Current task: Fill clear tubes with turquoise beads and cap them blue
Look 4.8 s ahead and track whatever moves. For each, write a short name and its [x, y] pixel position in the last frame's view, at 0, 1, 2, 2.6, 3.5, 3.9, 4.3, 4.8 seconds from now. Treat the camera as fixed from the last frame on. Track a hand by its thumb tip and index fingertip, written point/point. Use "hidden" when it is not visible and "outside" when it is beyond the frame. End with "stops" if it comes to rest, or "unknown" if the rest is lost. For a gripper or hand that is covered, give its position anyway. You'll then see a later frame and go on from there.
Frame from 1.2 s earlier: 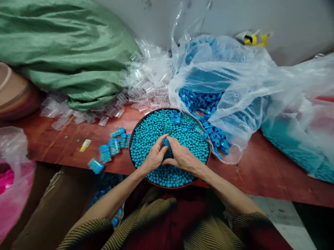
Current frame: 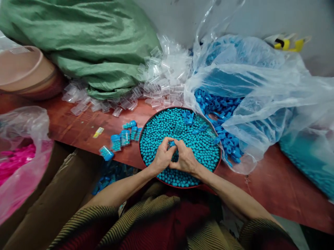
clear tube of turquoise beads: [174, 152] [132, 138] stops
clear tube of turquoise beads: hidden hidden [182, 134] [182, 133] [179, 144] [180, 143] [180, 142] [179, 145]
blue plastic cap: hidden hidden [189, 129] [186, 129] [183, 140] stops
left hand: [177, 145]/[176, 142] [183, 131]/[180, 126] [184, 137]/[182, 132] [183, 134]/[184, 129] [183, 143]/[184, 136] [181, 141]/[182, 130] stops
right hand: [168, 158]/[170, 138] [191, 134]/[193, 128] [193, 132]/[189, 128] [189, 130]/[185, 126] [188, 139]/[185, 130] [174, 151]/[179, 128] [173, 149]/[179, 130] [185, 137]/[181, 135]

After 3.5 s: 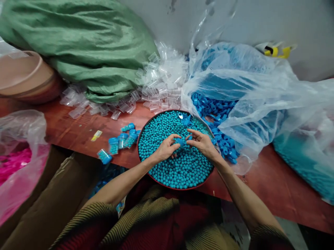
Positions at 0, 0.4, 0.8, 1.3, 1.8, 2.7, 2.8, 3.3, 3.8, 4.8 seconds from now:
clear tube of turquoise beads: [177, 146] [178, 145] [177, 144] [176, 147] [176, 147] [150, 140] [133, 136] [131, 144] stops
blue plastic cap: [180, 142] [178, 138] [177, 138] [178, 140] [178, 140] [153, 135] [136, 131] [133, 139] stops
left hand: [180, 145]/[182, 138] [179, 143]/[180, 132] [179, 142]/[180, 133] [180, 144]/[181, 133] [179, 145]/[180, 136] [153, 138]/[154, 131] [137, 135]/[136, 128] [172, 128]/[172, 121] [181, 131]/[180, 125] [182, 134]/[182, 125]
right hand: [186, 141]/[183, 132] [172, 153]/[177, 131] [171, 151]/[176, 132] [182, 139]/[178, 137] [181, 141]/[178, 138] [174, 142]/[172, 132] [184, 130]/[181, 124] [187, 124]/[186, 119] [190, 131]/[186, 126] [185, 131]/[179, 129]

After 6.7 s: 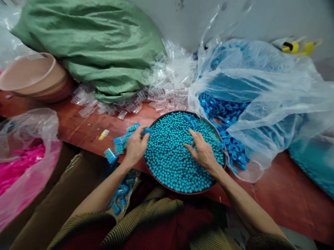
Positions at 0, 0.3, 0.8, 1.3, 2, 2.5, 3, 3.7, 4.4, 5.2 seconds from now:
left hand: [148, 135]/[148, 127] [140, 135]/[139, 126] [142, 136]/[146, 131] [142, 135]/[142, 129] [150, 131]/[152, 124] [151, 129]/[153, 123] [151, 129]/[153, 122] [151, 129]/[155, 122] [151, 111]/[153, 108] [163, 76]/[160, 72]
right hand: [184, 145]/[187, 129] [182, 184]/[175, 168] [172, 159]/[167, 152] [209, 141]/[202, 136] [221, 129]/[218, 131] [221, 131]/[218, 132] [213, 122]/[214, 128] [216, 128]/[215, 130] [185, 125]/[183, 125] [174, 83]/[175, 80]

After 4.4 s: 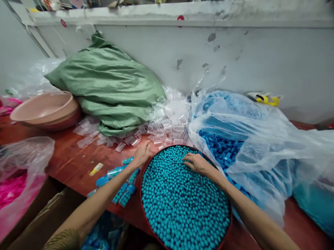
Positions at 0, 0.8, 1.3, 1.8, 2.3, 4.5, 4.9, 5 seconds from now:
heap of empty clear tubes: [170, 122] [169, 121] [169, 124] [173, 133] [173, 141] [163, 143] stops
left hand: [150, 146]/[152, 142] [164, 114]/[161, 110] [165, 119]/[164, 119] [170, 125]/[170, 124] [166, 137]/[168, 132] unknown
right hand: [183, 162]/[182, 162] [173, 120]/[174, 117] [171, 121]/[172, 119] [175, 128]/[173, 126] [177, 140]/[175, 141] [175, 141]/[174, 136] [178, 137]/[178, 134] [177, 137]/[179, 137]

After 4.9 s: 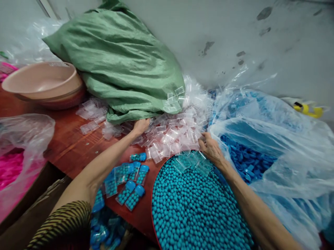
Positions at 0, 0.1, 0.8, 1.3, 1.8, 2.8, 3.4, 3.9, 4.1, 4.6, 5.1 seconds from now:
bunch of blue-capped bead tubes: [126, 181] [126, 181] [126, 181] [126, 181] [126, 181] [84, 208] outside stops
small stack of empty clear tubes: hidden hidden hidden hidden hidden hidden hidden [181, 184] [184, 199] [173, 185] [172, 183]
left hand: [150, 119]/[151, 119] [151, 119]/[152, 121] [175, 136]/[176, 133] [175, 128]/[177, 130] [162, 134]/[165, 129] [105, 203]/[105, 199] [158, 153]/[163, 147] [176, 188]/[175, 186] [179, 206]/[180, 203] [173, 189]/[175, 186] [176, 181]/[173, 174]
right hand: [199, 139]/[199, 135] [199, 140]/[199, 140] [194, 147]/[196, 149] [195, 147]/[194, 147] [203, 155]/[197, 145] [200, 175]/[196, 169] [176, 174]/[173, 165] [182, 190]/[184, 187] [187, 205]/[190, 205] [197, 204]/[200, 205] [183, 169]/[179, 163]

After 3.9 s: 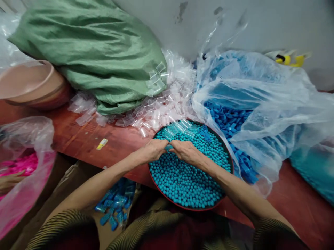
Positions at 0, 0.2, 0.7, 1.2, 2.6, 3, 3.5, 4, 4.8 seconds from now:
small stack of empty clear tubes: [169, 147] [172, 156] [162, 148] [161, 147] [179, 147] [175, 156] [178, 156] [176, 156] [182, 154]
left hand: [165, 150]/[165, 149] [168, 161]/[169, 159] [161, 150]/[163, 149] [163, 145]/[162, 141] [186, 152]/[183, 140] [174, 158]/[172, 152] [178, 164]/[177, 155] [176, 167]/[177, 157] [180, 164]/[184, 149]
right hand: [169, 150]/[172, 149] [174, 159]/[177, 159] [183, 158]/[187, 159] [170, 136]/[167, 133] [183, 147]/[180, 136] [184, 165]/[178, 155] [183, 154]/[181, 147] [170, 136]/[170, 131] [190, 138]/[188, 135]

